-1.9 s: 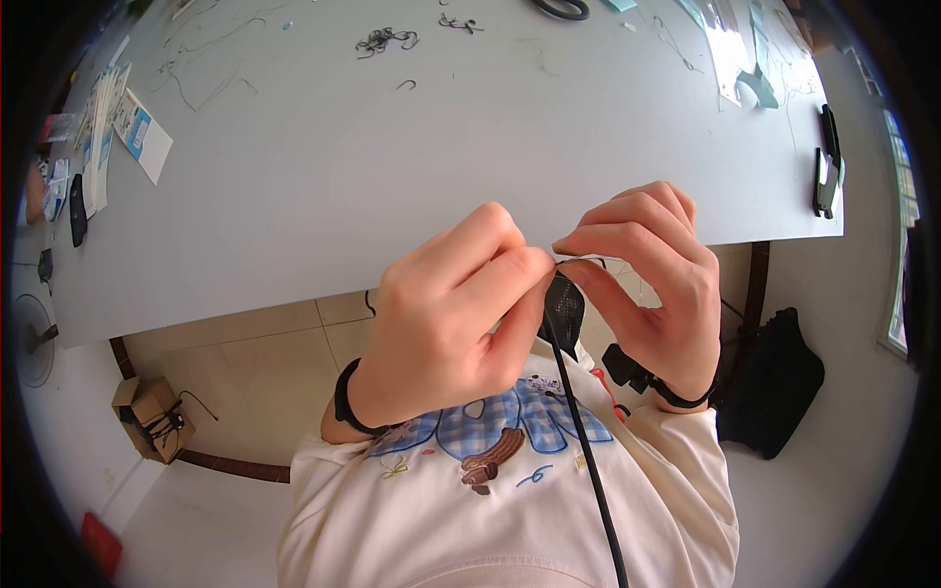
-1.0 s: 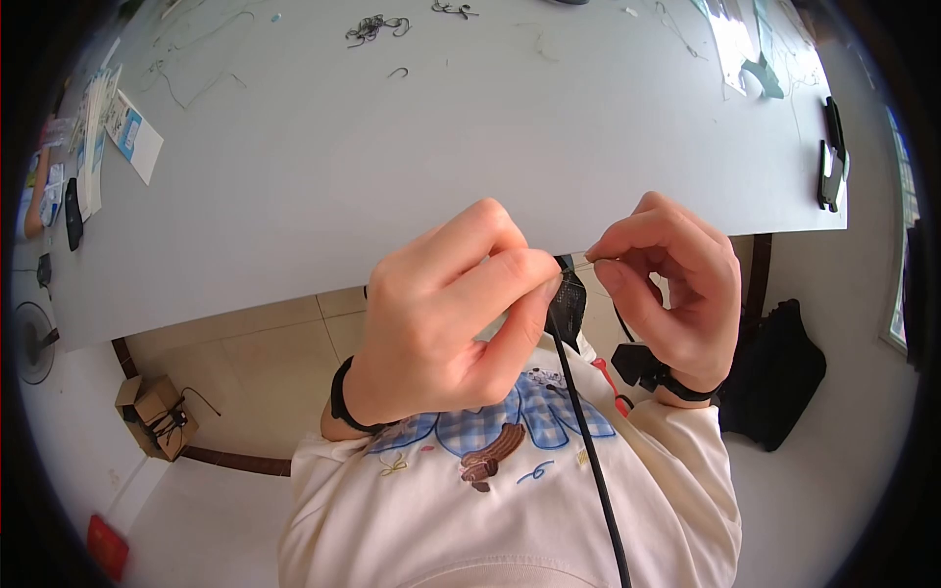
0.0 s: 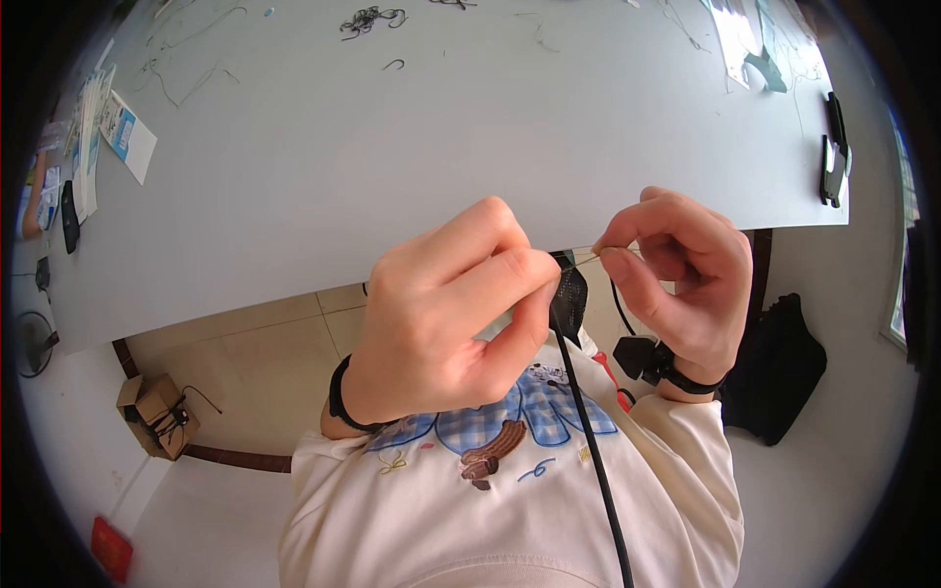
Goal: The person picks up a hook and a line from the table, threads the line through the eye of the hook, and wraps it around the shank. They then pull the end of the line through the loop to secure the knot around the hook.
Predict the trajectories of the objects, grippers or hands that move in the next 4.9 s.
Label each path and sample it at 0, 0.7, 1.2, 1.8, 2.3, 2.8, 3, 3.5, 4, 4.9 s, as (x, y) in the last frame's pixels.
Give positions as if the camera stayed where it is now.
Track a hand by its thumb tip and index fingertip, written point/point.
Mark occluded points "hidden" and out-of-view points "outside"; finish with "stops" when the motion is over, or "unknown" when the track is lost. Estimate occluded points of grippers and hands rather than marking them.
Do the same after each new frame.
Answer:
small dark fishing hook: (560, 272) (566, 279) (561, 276) (567, 283) (566, 273) (562, 268) (559, 268) (552, 270) (559, 288) (548, 258)
thin green fishing line: (582, 262) (604, 257) (602, 260) (575, 283) (574, 273) (572, 267) (582, 261) (581, 267) (577, 265) (562, 279)
left hand: (506, 285)/(541, 278) (515, 280)/(548, 276) (508, 287)/(544, 282) (515, 295)/(549, 287) (522, 279)/(544, 272) (522, 275)/(542, 272) (512, 277)/(538, 274) (507, 276)/(533, 274) (507, 292)/(538, 294) (515, 264)/(530, 267)
right hand: (614, 264)/(618, 250) (641, 226)/(649, 233) (636, 257)/(644, 204) (594, 297)/(596, 280) (594, 286)/(594, 269) (590, 283)/(587, 263) (585, 267)/(584, 234) (612, 282)/(620, 261) (603, 257)/(606, 238) (592, 301)/(589, 292)

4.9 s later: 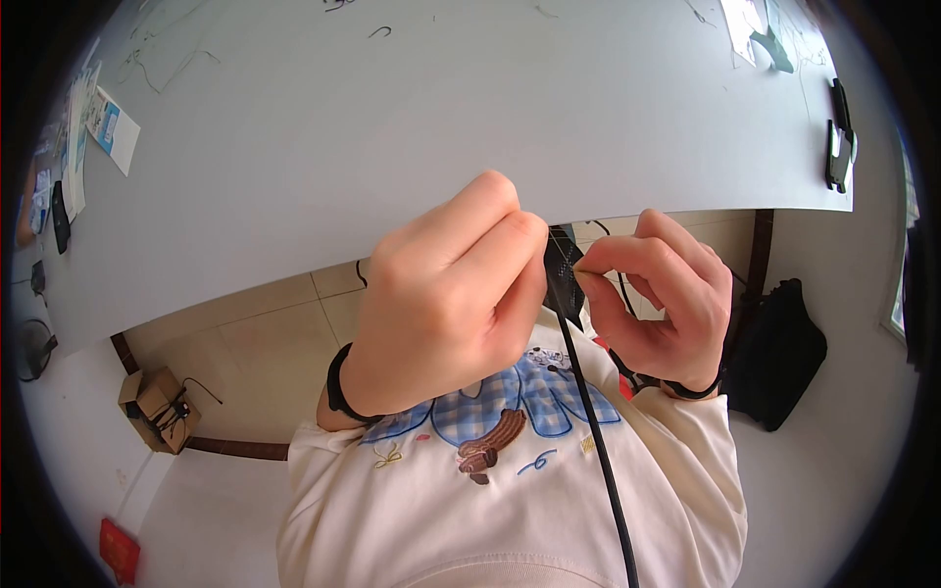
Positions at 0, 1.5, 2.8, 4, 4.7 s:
small dark fishing hook: (550, 231) (559, 251) (584, 300) (570, 289) (574, 292)
thin green fishing line: (566, 254) (568, 266) (571, 269) (575, 275) (574, 277)
left hand: (513, 239)/(531, 241) (507, 257)/(540, 252) (516, 308)/(557, 297) (514, 280)/(552, 283) (515, 281)/(552, 283)
right hand: (598, 279)/(595, 269) (575, 289)/(571, 278) (585, 278)/(587, 271) (579, 299)/(578, 288) (585, 293)/(569, 281)

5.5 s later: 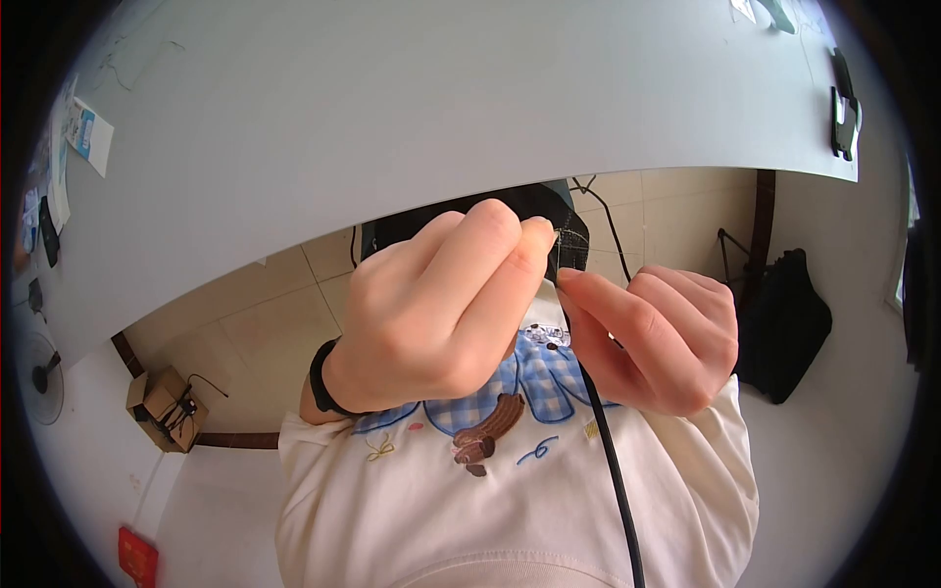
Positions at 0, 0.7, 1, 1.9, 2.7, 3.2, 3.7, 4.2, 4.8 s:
small dark fishing hook: (557, 232) (570, 285) (564, 270) (569, 281) (548, 235) (566, 284) (543, 237) (556, 272) (562, 259)
left hand: (500, 226)/(519, 220) (501, 284)/(534, 276) (505, 260)/(531, 262) (513, 276)/(521, 280) (501, 230)/(516, 233) (516, 275)/(505, 289) (504, 247)/(508, 239) (504, 269)/(517, 271) (519, 256)/(536, 255)
right hand: (602, 296)/(589, 278) (595, 243)/(582, 234) (588, 252)/(576, 243) (597, 246)/(581, 245) (569, 289)/(567, 274) (598, 260)/(591, 261) (565, 269)/(555, 258) (588, 293)/(591, 296) (575, 262)/(564, 255)

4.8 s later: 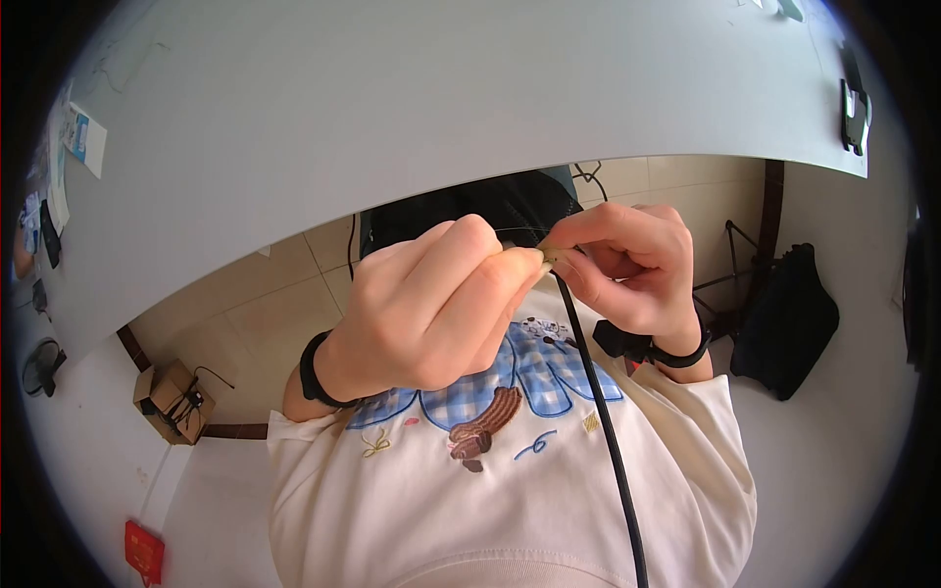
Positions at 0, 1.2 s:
small dark fishing hook: (550, 260) (558, 279)
left hand: (505, 257)/(520, 257) (510, 276)/(502, 286)

